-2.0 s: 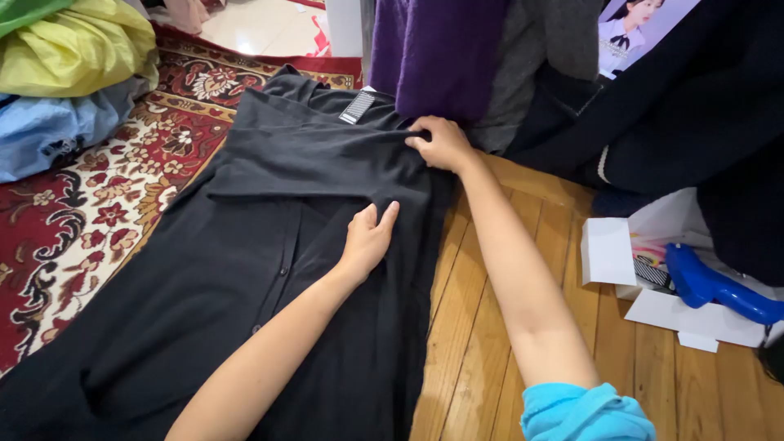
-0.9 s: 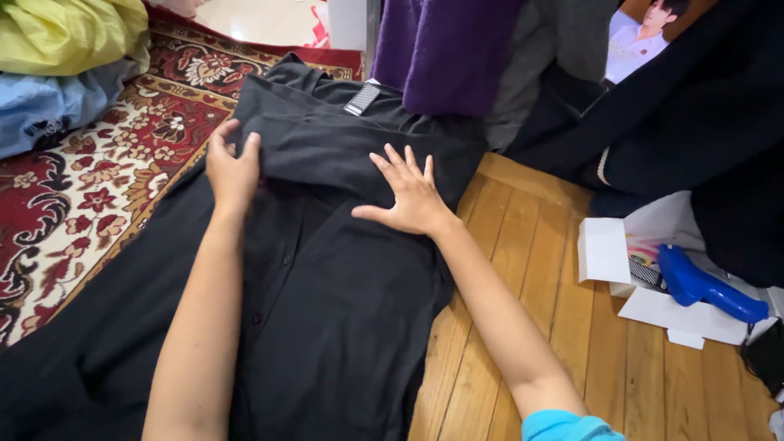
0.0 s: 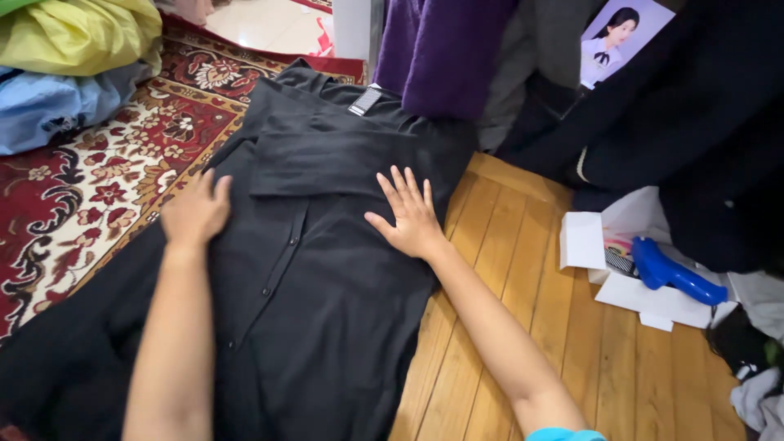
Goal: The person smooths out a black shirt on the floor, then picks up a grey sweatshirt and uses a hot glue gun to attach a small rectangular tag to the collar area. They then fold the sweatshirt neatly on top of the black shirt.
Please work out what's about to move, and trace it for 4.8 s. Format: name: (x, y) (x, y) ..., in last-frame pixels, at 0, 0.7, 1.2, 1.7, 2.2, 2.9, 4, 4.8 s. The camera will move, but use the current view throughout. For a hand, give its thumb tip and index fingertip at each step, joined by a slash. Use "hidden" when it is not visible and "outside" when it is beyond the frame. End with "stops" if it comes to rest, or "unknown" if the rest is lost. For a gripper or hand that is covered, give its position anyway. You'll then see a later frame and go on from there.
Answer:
black button-up shirt: (292, 251) (286, 272) (295, 260) (286, 280) (290, 297) (299, 274) (275, 300) (298, 282)
left hand: (227, 177)/(212, 174) (155, 218)/(137, 218) (161, 233)/(146, 236) (131, 233)/(129, 240) (64, 343)/(50, 338) outside (189, 427)/(199, 403) (359, 222)/(339, 199)
right hand: (368, 218)/(379, 176) (388, 264)/(407, 229) (308, 291)/(312, 257) (239, 290)/(240, 256) (111, 378)/(116, 332) outside/(81, 434) (310, 286)/(301, 270) (438, 232)/(447, 216)

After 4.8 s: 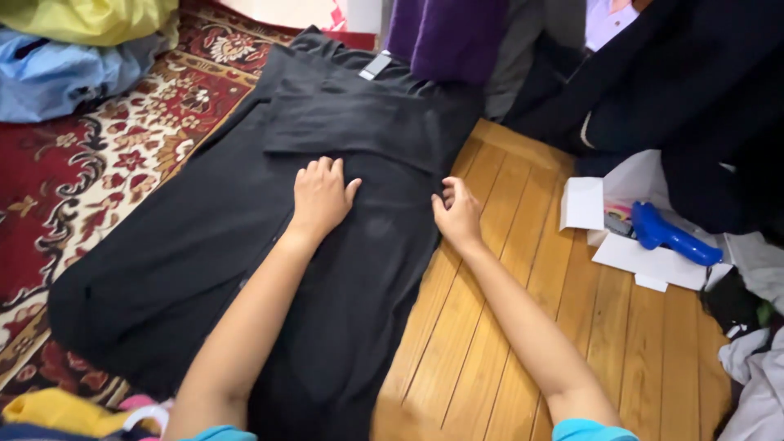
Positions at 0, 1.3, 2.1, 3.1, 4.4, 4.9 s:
black button-up shirt: (300, 239) (290, 210) (305, 205) (288, 222) (286, 234) (276, 244)
left hand: (358, 183)/(340, 161) (420, 208)/(420, 191) (341, 118)/(326, 125) (262, 143)/(252, 128) (192, 286)/(170, 249) (216, 341)/(209, 335)
right hand: (435, 198)/(444, 182) (428, 190)/(429, 177) (386, 136)/(396, 136) (381, 182)/(392, 151) outside/(263, 390) (272, 440)/(278, 427)

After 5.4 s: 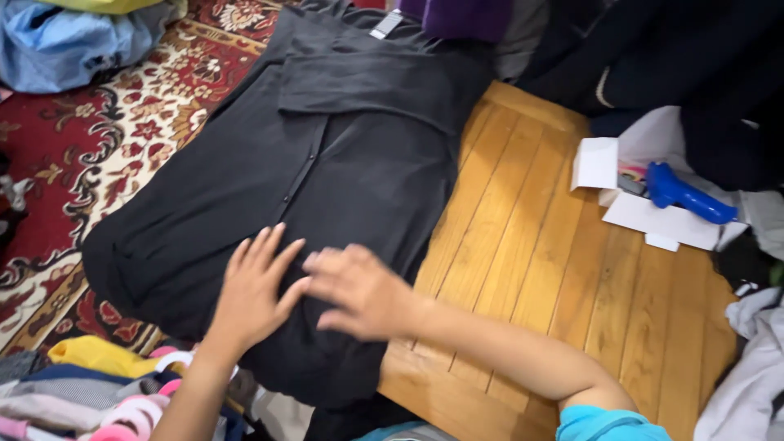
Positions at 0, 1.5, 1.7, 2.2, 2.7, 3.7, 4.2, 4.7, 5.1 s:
black button-up shirt: (304, 196) (532, 143) stops
left hand: (308, 282)/(300, 244) outside outside outside outside outside/(753, 319) outside outside outside
right hand: (318, 329)/(304, 285) outside outside outside outside outside outside outside outside

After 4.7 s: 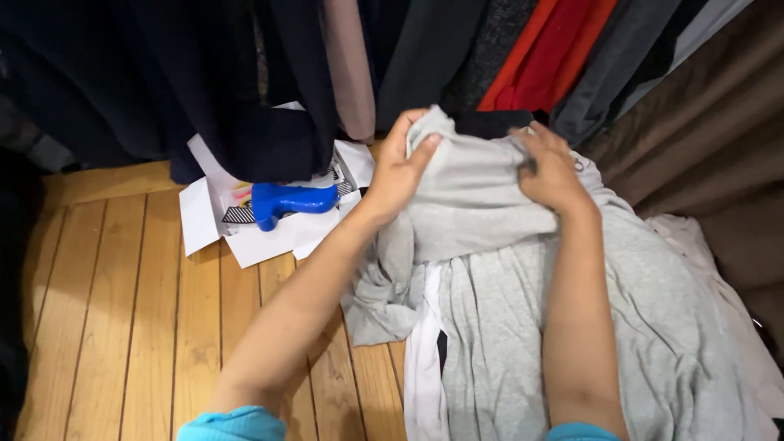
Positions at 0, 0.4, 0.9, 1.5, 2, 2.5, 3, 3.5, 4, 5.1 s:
grey A87 sweatshirt: (527, 276) (531, 279) (531, 292) (543, 288) (527, 286) (532, 300) (536, 295) (529, 285) (528, 298) (277, 421)
left hand: (433, 135)/(434, 116) (461, 206)/(436, 168) (487, 241)/(491, 219) (489, 234)/(469, 201) (485, 189)/(477, 197) (457, 182)/(457, 177) (460, 174)/(423, 165) (443, 233)/(438, 215) (472, 216)/(466, 202) (74, 243)/(87, 209)
right hand: (522, 169)/(510, 135) (528, 149)/(515, 135) (541, 158)/(564, 157) (701, 97)/(700, 98) (495, 156)/(496, 157) (582, 181)/(579, 186) (594, 122)/(591, 125) (528, 156)/(530, 142) (530, 146)/(536, 148) (321, 246)/(330, 243)

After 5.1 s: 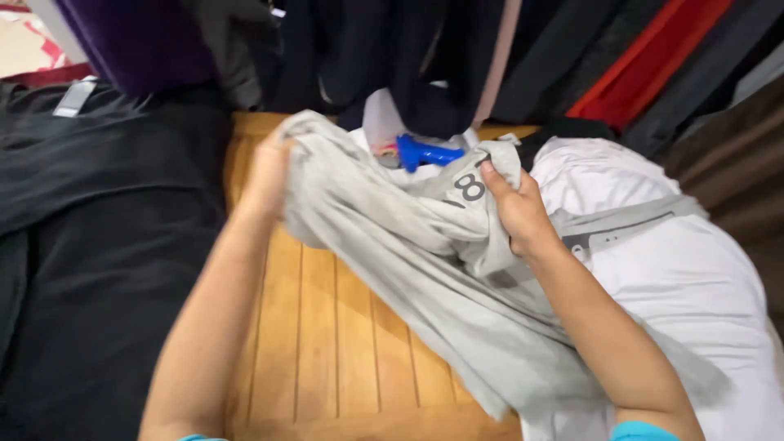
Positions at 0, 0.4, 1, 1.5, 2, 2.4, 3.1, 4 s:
grey A87 sweatshirt: (453, 263) (354, 282) (367, 280) (390, 268) (380, 273) (385, 276) (365, 252) (372, 247)
left hand: (307, 137)/(313, 118) (209, 180)/(210, 162) (188, 192)/(166, 176) (273, 236)/(229, 198) (240, 244)/(233, 231) (220, 196)/(216, 189) (260, 265)/(216, 291) (218, 290)/(187, 298)
right hand: (481, 162)/(480, 166) (409, 192)/(412, 192) (477, 209)/(488, 203) (513, 172)/(519, 170) (446, 303)/(449, 272) (506, 229)/(498, 223) (478, 235)/(507, 220) (561, 209)/(558, 210)

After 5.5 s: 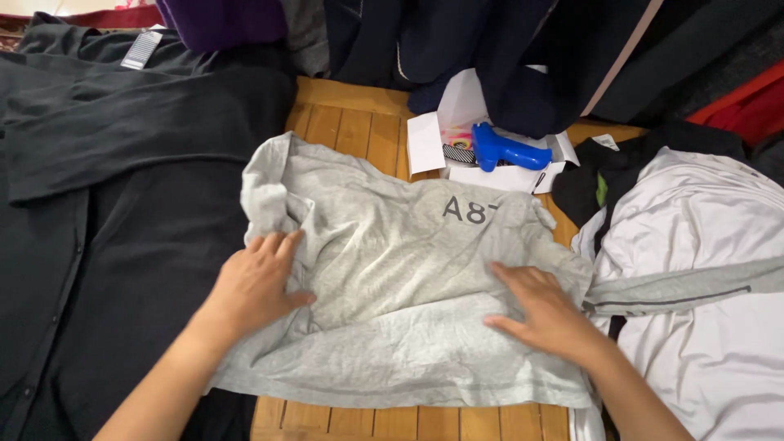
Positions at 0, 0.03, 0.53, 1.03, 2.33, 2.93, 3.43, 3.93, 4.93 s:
grey A87 sweatshirt: (404, 288) (404, 288) (397, 326) (407, 341) (404, 306) (414, 348) (408, 340) (411, 323) (410, 324)
left hand: (311, 300)/(298, 236) (313, 299)/(300, 237) (291, 350)/(268, 353) (316, 231)/(299, 199) (329, 272)/(325, 264) (325, 232)/(325, 208) (331, 258)/(318, 239) (359, 253)/(359, 231) (369, 238)/(366, 197)
right hand: (491, 320)/(491, 270) (489, 319)/(486, 273) (506, 357)/(501, 359) (509, 281)/(503, 268) (491, 306)/(492, 303) (521, 242)/(515, 229) (529, 253)/(535, 245) (477, 272)/(480, 238) (528, 164)/(523, 137)

